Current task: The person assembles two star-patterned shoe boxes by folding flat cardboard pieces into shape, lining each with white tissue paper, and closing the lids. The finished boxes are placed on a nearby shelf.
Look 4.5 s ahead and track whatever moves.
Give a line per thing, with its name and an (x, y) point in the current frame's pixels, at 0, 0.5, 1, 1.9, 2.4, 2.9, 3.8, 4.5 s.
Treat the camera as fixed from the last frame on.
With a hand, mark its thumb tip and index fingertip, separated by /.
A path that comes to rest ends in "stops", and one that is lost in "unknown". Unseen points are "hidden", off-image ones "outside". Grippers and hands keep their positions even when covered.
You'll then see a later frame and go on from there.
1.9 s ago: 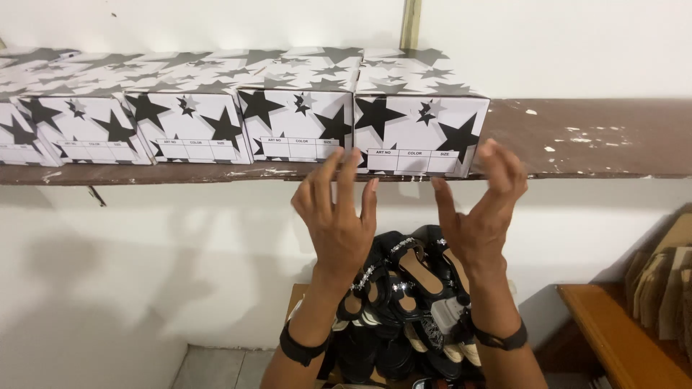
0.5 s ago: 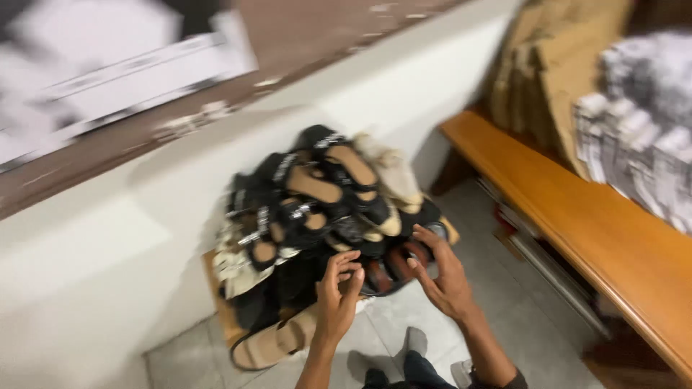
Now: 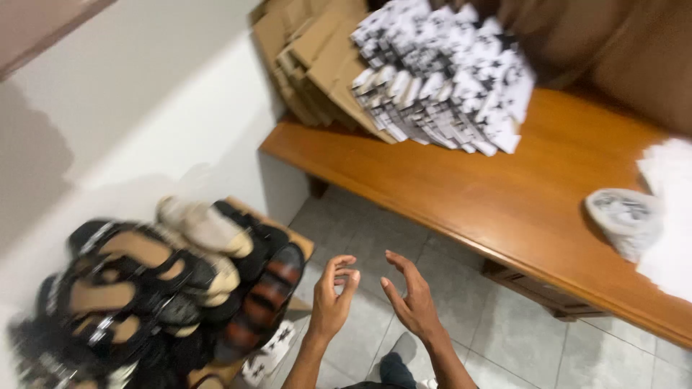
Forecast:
star-patterned shoe box: (493, 92) (493, 92) (493, 92) (493, 92) (514, 88) (545, 69) (539, 150) (527, 177)
left hand: (357, 273)/(352, 258) (500, 198)/(491, 187) (518, 121)/(511, 118) (533, 88)/(526, 79) (530, 93)/(524, 81) (542, 95)/(543, 80) (563, 106)/(549, 123) (551, 95)/(549, 82)
right hand: (382, 281)/(388, 254) (517, 218)/(526, 200) (551, 139)/(561, 128) (529, 104)/(546, 74) (525, 111)/(532, 88) (573, 84)/(584, 71) (569, 129)/(607, 95) (628, 135)/(618, 148)

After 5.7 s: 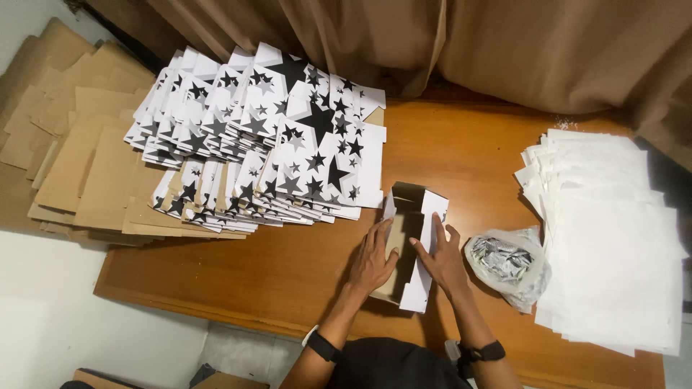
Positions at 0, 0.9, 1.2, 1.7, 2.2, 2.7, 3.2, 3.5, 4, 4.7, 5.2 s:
star-patterned shoe box: (410, 246) (405, 244) (403, 244) (401, 241) (401, 241) (402, 245) (401, 249) stops
left hand: (394, 248)/(386, 218) (409, 259)/(398, 223) (409, 256)/(399, 222) (405, 248)/(397, 218) (398, 250)/(393, 224) (397, 307)/(392, 283) (385, 277)/(381, 275) (382, 274)/(378, 274) (385, 273)/(381, 273) (391, 196)/(410, 184) (395, 224)/(401, 225)
right hand: (412, 243)/(438, 213) (388, 299)/(414, 231) (388, 285)/(410, 228) (392, 282)/(415, 227) (389, 281)/(412, 228) (389, 268)/(413, 229) (392, 253)/(419, 223) (394, 253)/(420, 221) (389, 256)/(418, 223) (393, 258)/(418, 224) (398, 257)/(420, 222)

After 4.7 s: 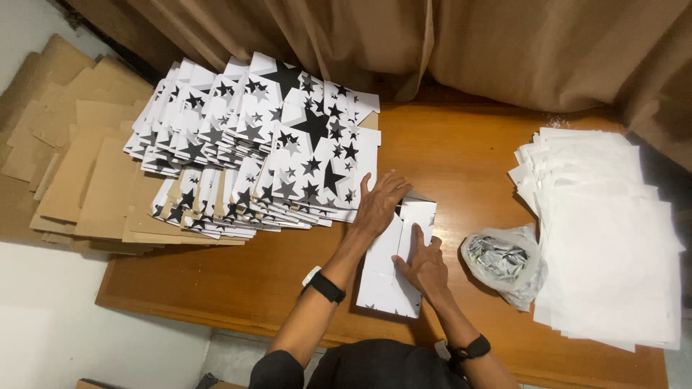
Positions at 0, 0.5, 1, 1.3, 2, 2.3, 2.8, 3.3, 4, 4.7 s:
star-patterned shoe box: (396, 255) (398, 256) (401, 255) (401, 257) (402, 255) (408, 251) (408, 239) (406, 248) (402, 227) (403, 233)
left hand: (388, 197)/(407, 185) (393, 225)/(400, 226) (387, 228)/(390, 227) (390, 232)/(393, 232) (387, 260)/(365, 239) (397, 263)/(379, 229) (404, 284)/(411, 226) (393, 285)/(434, 276) (387, 282)/(405, 272) (373, 274)/(349, 243)
right hand: (392, 259)/(417, 225) (397, 258)/(419, 222) (401, 258)/(417, 225) (400, 260)/(419, 225) (399, 254)/(427, 224) (409, 251)/(442, 224) (477, 235)/(509, 214) (454, 271)/(473, 236) (444, 274)/(456, 262) (435, 289)/(461, 246)

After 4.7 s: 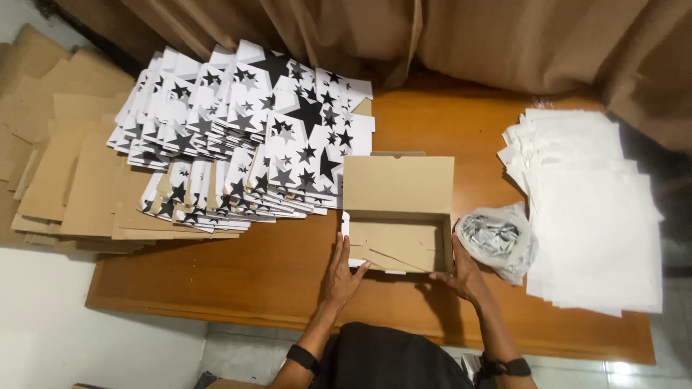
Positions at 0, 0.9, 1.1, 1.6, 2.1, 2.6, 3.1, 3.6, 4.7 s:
star-patterned shoe box: (398, 221) (418, 187) stops
white tissue paper sheet: (598, 242) (598, 242) (598, 242) (598, 242) (657, 156) outside outside (526, 233) (419, 196)
left hand: (369, 263)/(345, 235) (423, 250)/(422, 243) (459, 255)/(458, 247) (527, 239)/(519, 232) (542, 237)/(528, 218) (578, 201)/(593, 169) (543, 215)/(545, 211) (390, 232)/(395, 224) (360, 195)/(354, 198)
right hand: (431, 276)/(454, 233) (493, 271)/(515, 251) (514, 274)/(532, 254) (569, 246)/(583, 232) (590, 223)/(624, 212) (619, 215)/(614, 209) (601, 252)/(603, 229) (544, 234)/(541, 228) (475, 190)/(482, 193)

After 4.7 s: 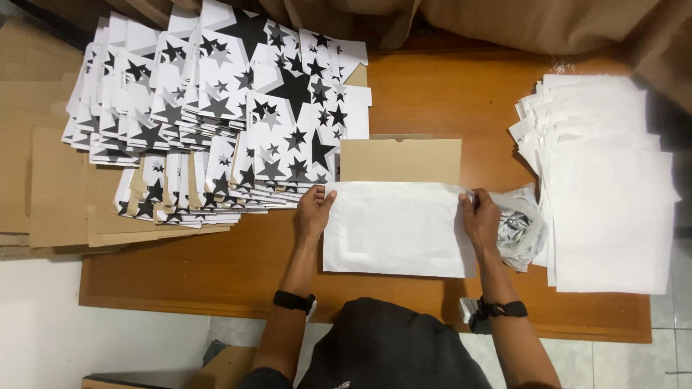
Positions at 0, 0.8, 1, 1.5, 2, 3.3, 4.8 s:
left hand: (336, 193)/(329, 194) (379, 241)/(382, 226) (376, 236)/(383, 222) (372, 232)/(381, 215) (372, 247)/(377, 211) (375, 254)/(376, 243) (381, 245)/(378, 217)
right hand: (462, 194)/(470, 197) (422, 248)/(415, 222) (417, 245)/(412, 216) (406, 245)/(412, 211) (409, 248)/(415, 211) (410, 236)/(405, 235) (413, 242)/(415, 221)

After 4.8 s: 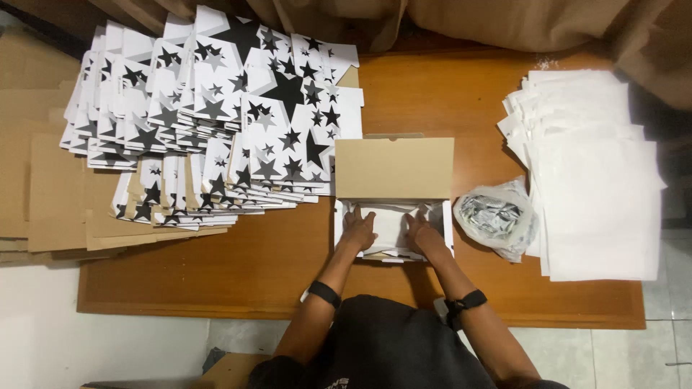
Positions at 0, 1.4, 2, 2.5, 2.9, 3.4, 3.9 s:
star-patterned shoe box: (394, 200) (394, 200) (394, 200) (394, 200) (385, 206) (384, 220) (385, 229)
small silica gel packet: hidden (482, 203) (418, 224) (380, 225) (380, 225) hidden hidden
left hand: (376, 238)/(373, 211) (471, 213)/(470, 201) (414, 224)/(411, 220) (356, 218)/(355, 210) (338, 195)/(324, 188) (305, 190)/(328, 194) (336, 237)/(323, 228)
right hand: (407, 235)/(409, 214) (490, 205)/(490, 194) (422, 223)/(420, 219) (413, 220)/(410, 212) (426, 202)/(448, 182) (470, 187)/(446, 189) (450, 239)/(447, 227)

